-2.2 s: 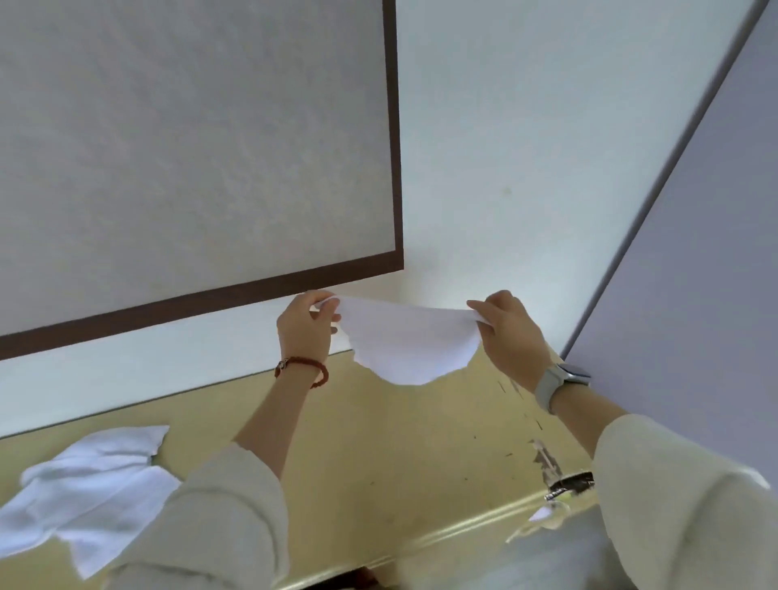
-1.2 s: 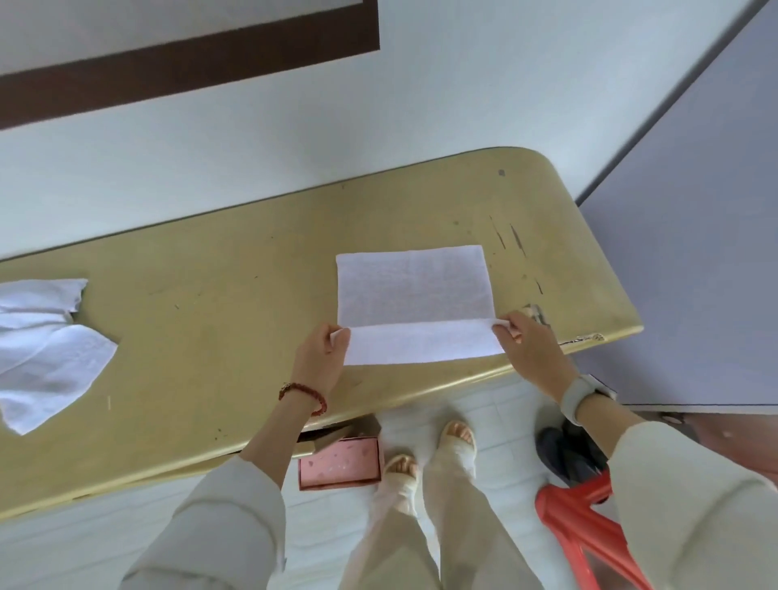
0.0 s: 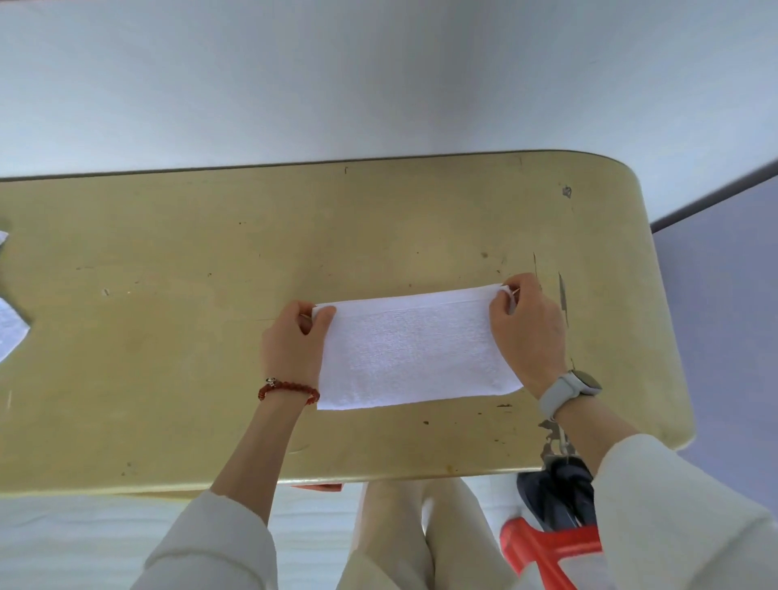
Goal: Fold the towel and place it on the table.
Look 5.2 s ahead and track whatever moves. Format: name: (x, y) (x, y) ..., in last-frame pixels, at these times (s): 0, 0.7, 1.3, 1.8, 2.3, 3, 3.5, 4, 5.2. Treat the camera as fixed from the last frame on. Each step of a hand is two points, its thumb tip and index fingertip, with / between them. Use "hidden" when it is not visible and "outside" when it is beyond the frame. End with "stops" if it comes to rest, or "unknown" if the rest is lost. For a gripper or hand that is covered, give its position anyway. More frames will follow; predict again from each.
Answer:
white hand towel: (413, 348) (416, 345) (417, 344) (413, 345) (307, 344) (298, 340) (288, 343) (288, 328) (286, 322)
left hand: (322, 308)/(320, 318) (323, 300)/(313, 320) (330, 315)/(318, 296) (371, 332)/(365, 305) (330, 399)/(333, 391) (346, 426)/(343, 410) (257, 367)/(263, 392) (220, 328)/(238, 336) (273, 345)/(253, 320)
right hand: (507, 291)/(504, 294) (512, 283)/(505, 281) (507, 288)/(507, 268) (455, 322)/(461, 292) (408, 384)/(395, 380) (405, 372)/(399, 372) (341, 305)/(346, 309) (299, 261)/(308, 263) (310, 314)/(297, 284)

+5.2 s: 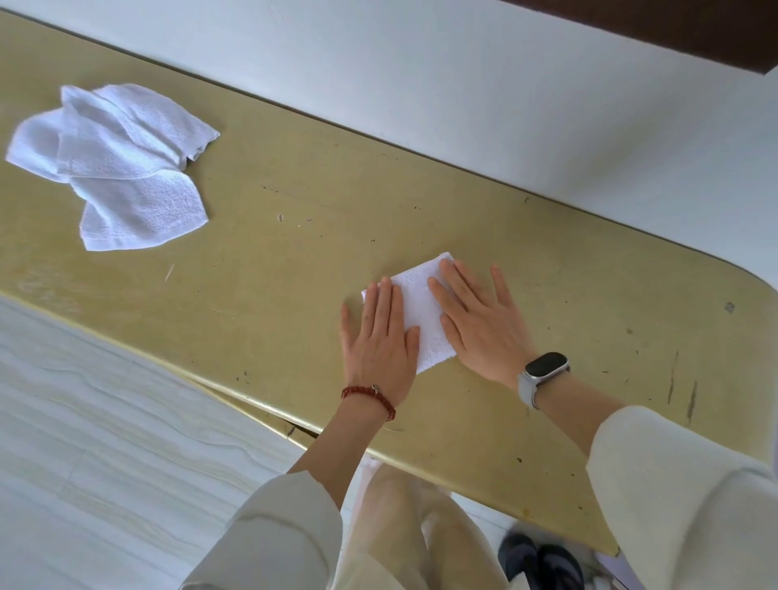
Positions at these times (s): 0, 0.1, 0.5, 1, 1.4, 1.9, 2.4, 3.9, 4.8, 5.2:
white hand towel: (421, 311) (419, 311) (426, 314) (422, 316) (398, 269) outside hidden hidden outside outside
left hand: (406, 327)/(389, 296) (409, 329)/(390, 294) (399, 317)/(387, 287) (375, 311)/(379, 316) (338, 276)/(336, 275) outside unknown
right hand: (448, 314)/(442, 281) (445, 314)/(443, 279) (464, 302)/(456, 274) (456, 290)/(465, 293) (443, 240)/(427, 221) outside unknown

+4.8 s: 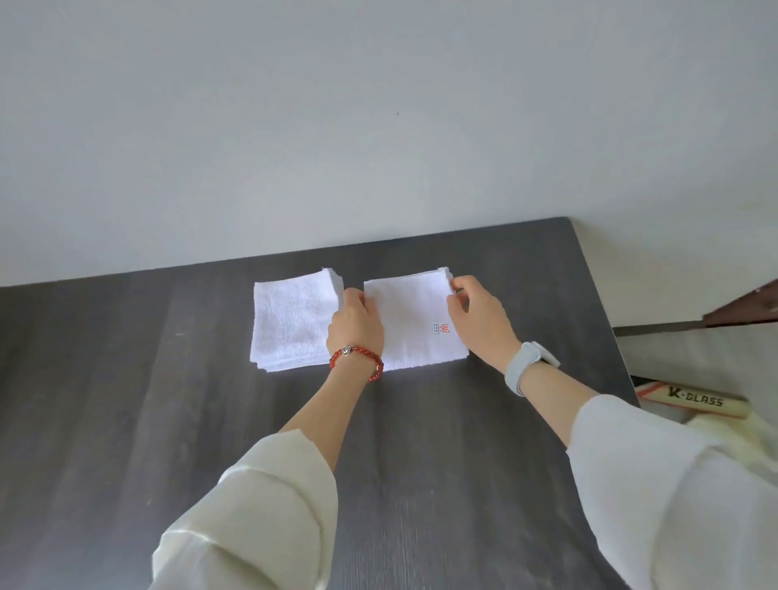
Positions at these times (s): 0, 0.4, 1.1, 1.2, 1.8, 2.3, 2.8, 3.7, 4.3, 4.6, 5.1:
left hand: (363, 297)/(363, 305) (389, 317)/(384, 295) (394, 315)/(394, 278) (392, 339)/(392, 298) unknown
right hand: (451, 292)/(448, 285) (440, 313)/(431, 286) (451, 309)/(436, 286) (480, 332)/(459, 304) unknown

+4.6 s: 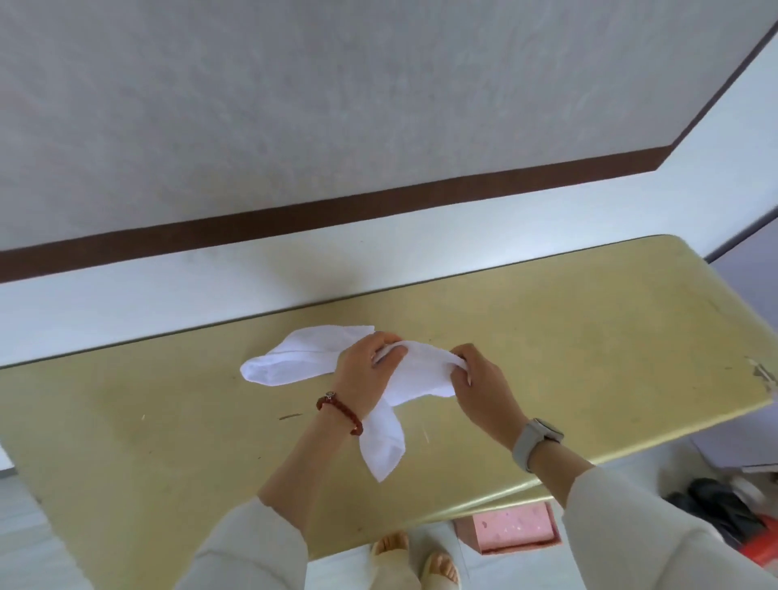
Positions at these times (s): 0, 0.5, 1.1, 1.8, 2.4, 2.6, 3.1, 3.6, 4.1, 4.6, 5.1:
white hand towel: (404, 387) (545, 297) (565, 257) (509, 402) (506, 398) (502, 392) (496, 394) (498, 394) (491, 395) (495, 393) (489, 387)
left hand: (400, 345)/(403, 344) (548, 229)/(528, 239) (511, 193)/(511, 191) (432, 428)/(437, 427) (450, 353)/(446, 367) (450, 343)/(446, 357) (448, 341)/(442, 349) (465, 346)/(463, 339) (474, 349)/(475, 353) (474, 341)/(475, 336) (477, 386)/(469, 357)
right hand: (460, 368)/(451, 363) (601, 252)/(592, 252) (693, 205)/(675, 202) (601, 459)/(581, 454) (585, 396)/(578, 394) (576, 377)/(568, 377) (573, 381)/(567, 380) (544, 364)/(539, 364) (512, 357)/(508, 362) (520, 359)/(513, 361) (524, 391)/(520, 377)

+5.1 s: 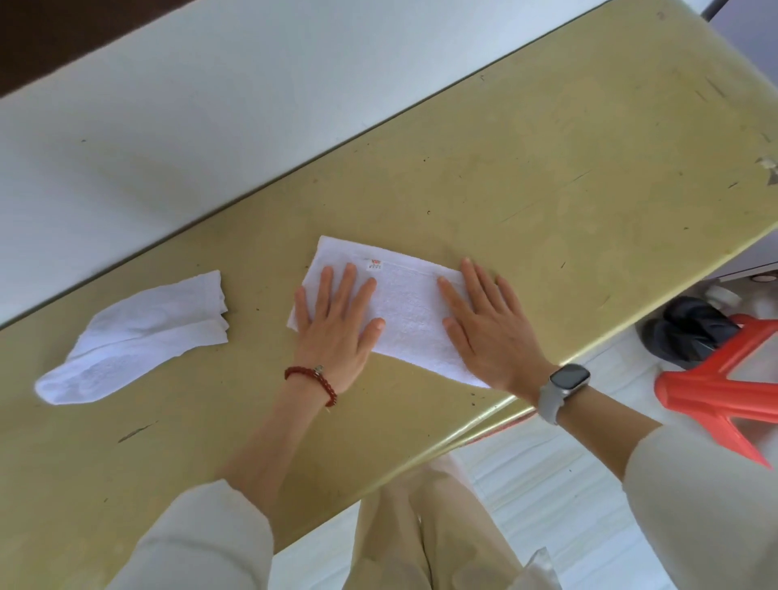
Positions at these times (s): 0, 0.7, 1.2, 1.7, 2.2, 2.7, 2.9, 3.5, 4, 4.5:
white hand towel: (405, 310) (349, 311) (339, 308) (341, 326) (337, 309) (337, 308) (335, 308) (323, 315) (336, 309) (314, 292)
left hand: (378, 321)/(370, 274) (405, 396)/(391, 397) (374, 395)/(377, 384) (345, 348)/(337, 357) (273, 288)/(279, 299) (275, 288)/(277, 301) (272, 284)/(272, 302) (314, 338)/(284, 300) (276, 321)/(282, 326) (276, 306)/(278, 313)
right hand: (448, 309)/(447, 281) (443, 365)/(441, 363) (430, 354)/(428, 354) (413, 333)/(419, 332) (346, 245)/(350, 251) (345, 246)/(358, 252) (340, 248)/(361, 250) (328, 312)/(313, 283) (369, 264)/(380, 259) (341, 259)/(342, 250)

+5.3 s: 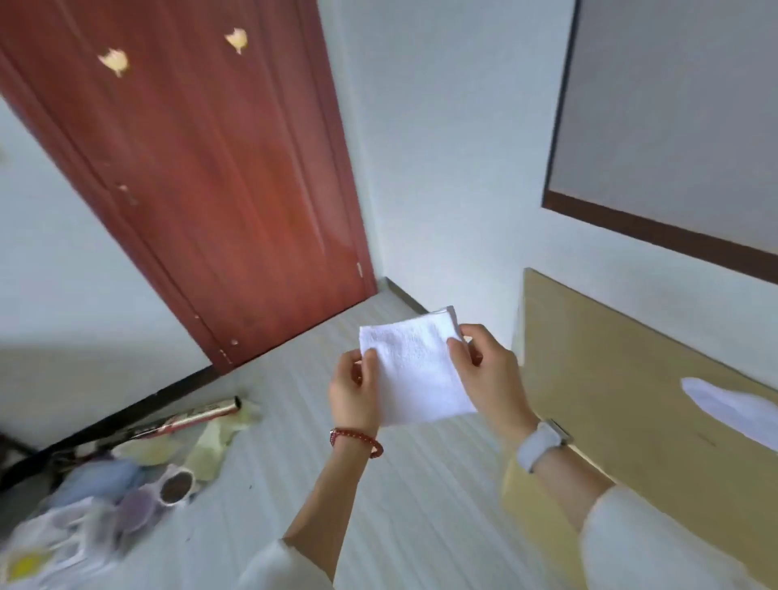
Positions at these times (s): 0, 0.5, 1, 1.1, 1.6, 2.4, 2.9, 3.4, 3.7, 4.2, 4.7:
white hand towel: (416, 370) outside outside outside outside outside outside outside outside stops
left hand: (368, 350)/(375, 368) outside outside outside outside outside outside outside outside outside outside
right hand: (452, 340)/(454, 340) outside outside outside outside outside outside outside outside outside outside

